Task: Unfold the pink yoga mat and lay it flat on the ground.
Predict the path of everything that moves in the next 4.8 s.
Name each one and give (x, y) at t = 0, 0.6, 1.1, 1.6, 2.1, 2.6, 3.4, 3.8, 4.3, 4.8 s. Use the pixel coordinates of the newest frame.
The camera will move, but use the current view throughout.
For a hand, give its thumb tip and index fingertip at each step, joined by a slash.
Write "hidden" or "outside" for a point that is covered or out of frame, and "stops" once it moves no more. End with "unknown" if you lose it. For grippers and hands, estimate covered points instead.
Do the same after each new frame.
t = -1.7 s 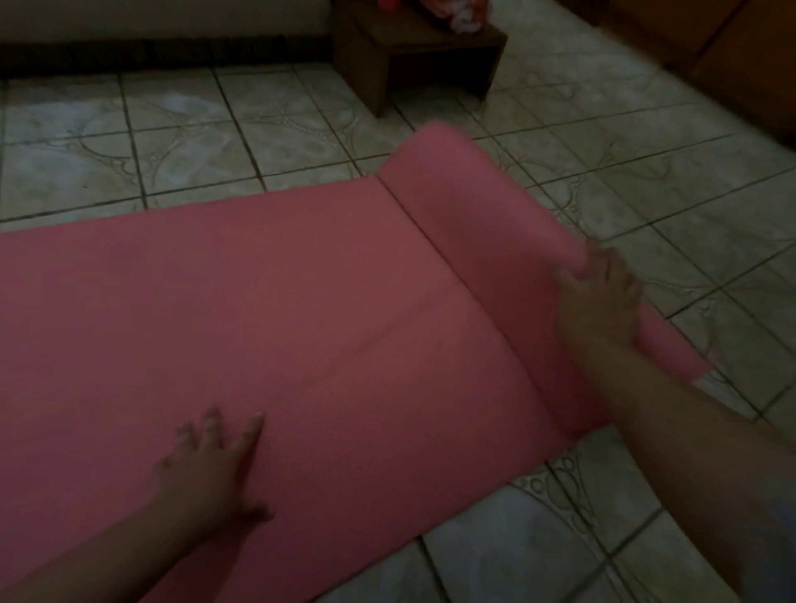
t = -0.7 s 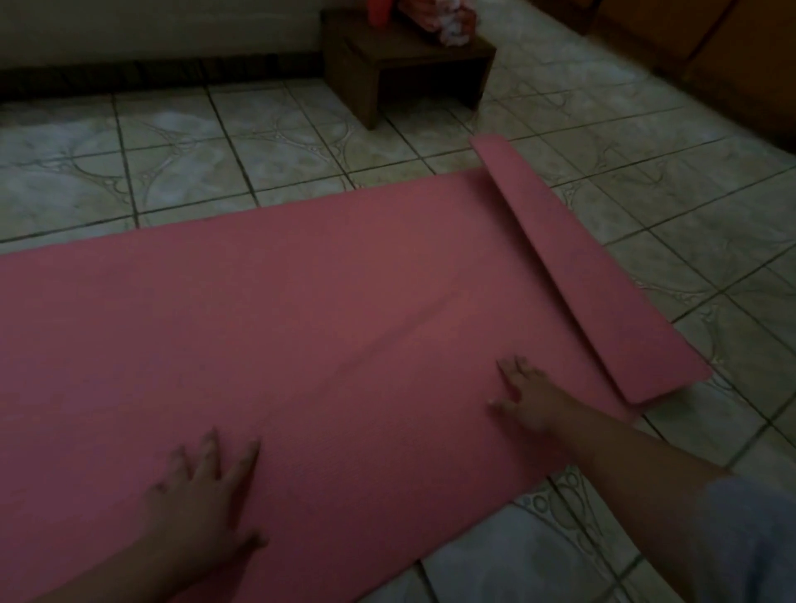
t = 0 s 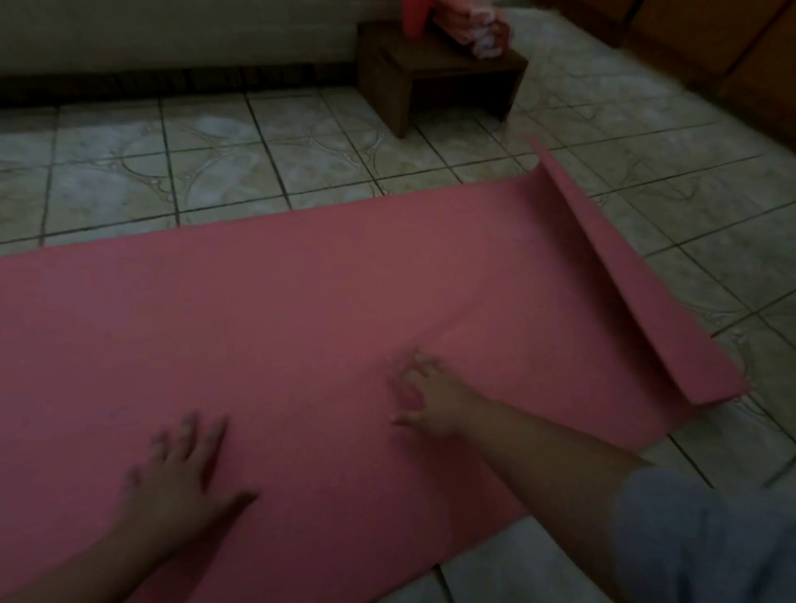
pink yoga mat: (236, 367) (195, 387) (189, 379) (187, 370) (185, 339) (184, 334) (189, 329) (194, 300) (182, 293) (187, 286)
left hand: (262, 490)/(221, 412) (183, 510)/(117, 436) (162, 508)/(102, 437) (164, 492)/(107, 426) (166, 448)/(113, 387) (164, 447)/(113, 385) (159, 436)/(88, 371) (160, 391)/(107, 338) (172, 382)/(131, 322) (165, 379)/(123, 321)
right hand: (391, 417)/(396, 355) (333, 451)/(343, 361) (325, 438)/(339, 358) (314, 437)/(315, 354) (308, 395)/(306, 323) (308, 392)/(306, 322) (321, 362)/(362, 305) (323, 330)/(357, 284) (283, 340)/(310, 279) (279, 338)/(307, 277)

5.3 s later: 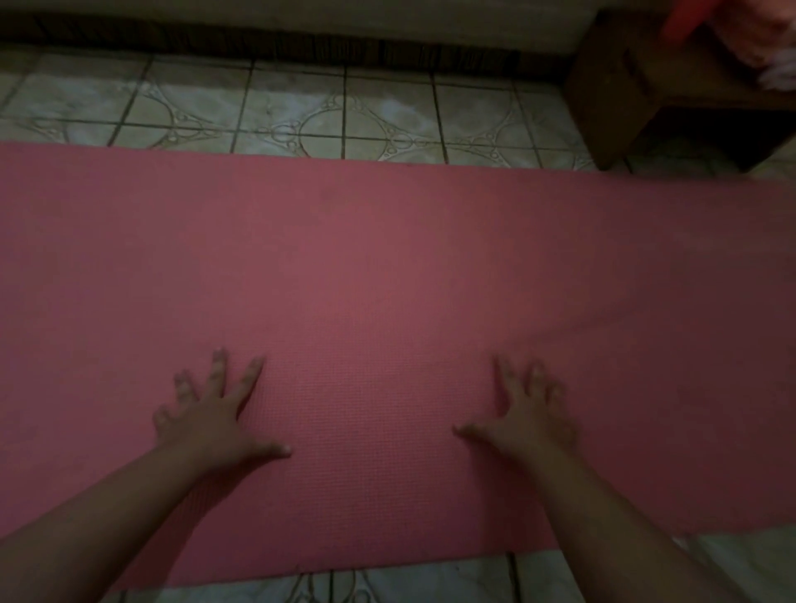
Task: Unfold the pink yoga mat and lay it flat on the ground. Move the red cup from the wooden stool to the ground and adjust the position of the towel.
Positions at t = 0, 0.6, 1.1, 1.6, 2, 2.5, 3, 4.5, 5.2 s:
pink yoga mat: (338, 333) (338, 339) (340, 340) (335, 337) (330, 340) (330, 339) (293, 345) stops
left hand: (296, 447)/(252, 353) (292, 465)/(254, 372) (296, 466)/(254, 375) (281, 457)/(236, 359) (261, 467)/(219, 361) (307, 438)/(258, 351) (340, 466)/(293, 367) unknown
right hand: (452, 423)/(504, 352) (460, 446)/(508, 366) (467, 440)/(515, 364) (460, 428)/(515, 361) (448, 434)/(506, 364) (430, 430)/(475, 355) (407, 469)/(439, 375) unknown

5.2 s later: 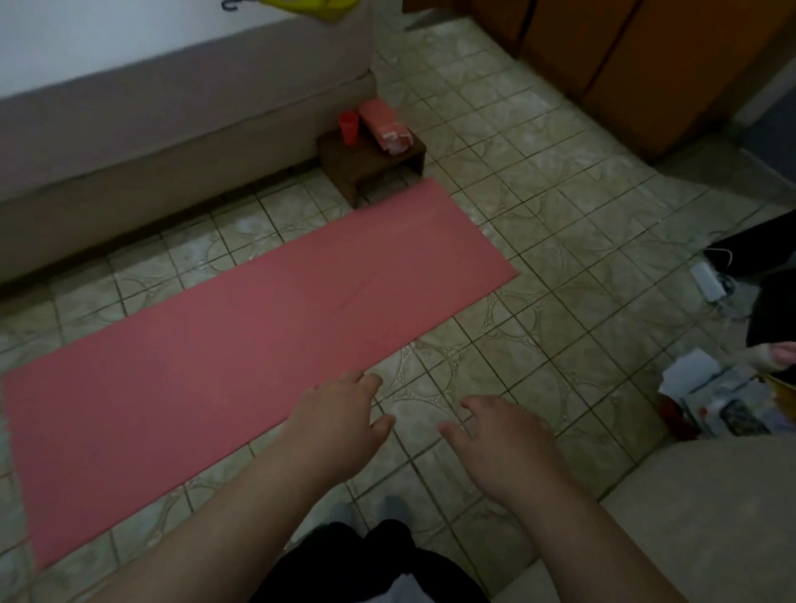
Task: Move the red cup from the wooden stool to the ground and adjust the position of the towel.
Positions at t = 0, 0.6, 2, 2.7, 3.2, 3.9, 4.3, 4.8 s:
red plastic cup: (348, 127) (348, 127) (348, 127) (348, 127) (347, 128) (346, 129) (328, 133) (297, 167)
folded orange towel: (386, 127) (386, 127) (386, 127) (386, 127) (388, 130) (380, 134) (359, 145) (352, 149)
left hand: (398, 411)/(384, 377) (379, 241)/(366, 229) (401, 21)/(389, 27) (374, 106)/(356, 100) (361, 133)/(331, 120) (359, 134)/(338, 120) (345, 136)/(322, 127) (312, 171)/(292, 162)
right hand: (439, 415)/(460, 395) (424, 225)/(440, 234) (424, 17)/(428, 25) (392, 88)/(392, 86) (381, 122)/(379, 110) (372, 125)/(370, 107) (356, 136)/(351, 117) (339, 137)/(334, 120)

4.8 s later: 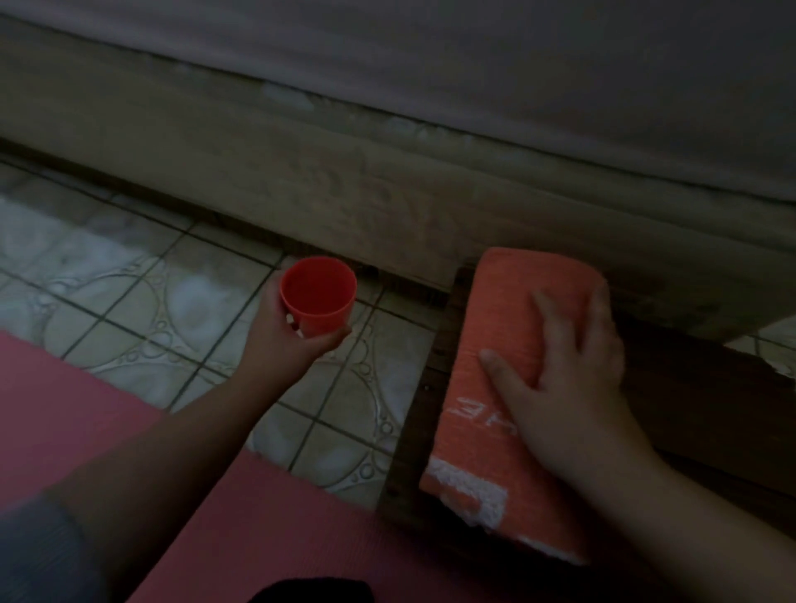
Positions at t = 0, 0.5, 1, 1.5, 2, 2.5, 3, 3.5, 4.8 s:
red plastic cup: (318, 296) (286, 323) stops
folded orange towel: (520, 392) (492, 385) (499, 387) (505, 391) (505, 389) (487, 387) (485, 387) (489, 384) (341, 380)
left hand: (349, 337)/(308, 276) (320, 352)/(275, 302) (331, 361)/(285, 309) (521, 353)/(465, 283) (498, 367)/(487, 309) (481, 346)/(467, 295) (470, 423)/(458, 303) (446, 390)/(469, 321) (326, 383)/(341, 359)
right hand: (482, 349)/(537, 276) (457, 338)/(512, 275) (497, 360)/(585, 304) (503, 364)/(583, 322) (536, 357)/(555, 330) (526, 359)/(548, 323) (507, 292)/(549, 257) (482, 516)/(549, 316) (313, 378)/(421, 328)

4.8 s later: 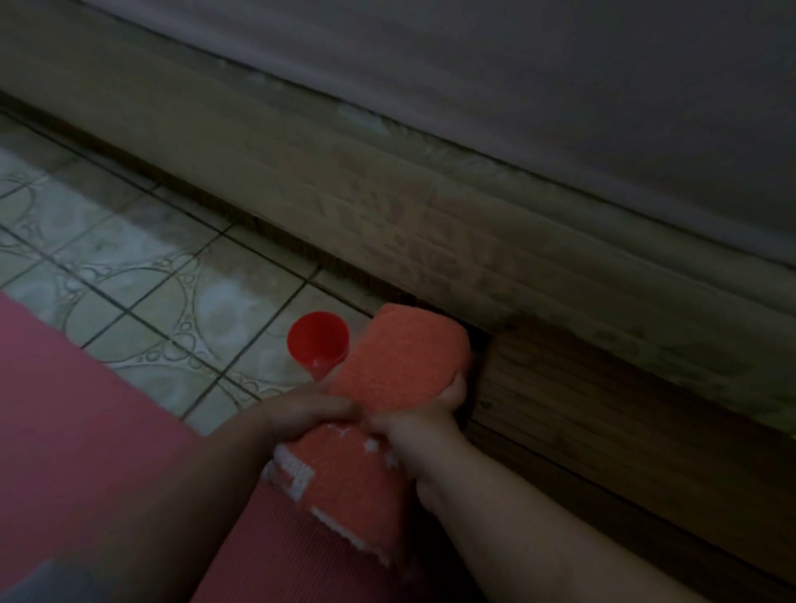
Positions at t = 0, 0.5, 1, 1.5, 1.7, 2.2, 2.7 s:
red plastic cup: (318, 344) (297, 329) (282, 325) (290, 329) (286, 324) (287, 331) (289, 331)
folded orange towel: (377, 420) (366, 401) (373, 405) (373, 404) (372, 405) (365, 405) (373, 405)
left hand: (363, 424)/(373, 392) (355, 406)/(361, 355) (363, 384)/(350, 350) (300, 304)/(245, 306) (302, 315)/(245, 299) (312, 362)/(261, 299) (312, 410)/(317, 399)
right hand: (348, 415)/(462, 372) (347, 407)/(441, 365) (367, 418)/(443, 378) (367, 419)/(446, 376) (359, 420)/(421, 379) (358, 427)/(438, 377) (348, 424)/(389, 401)

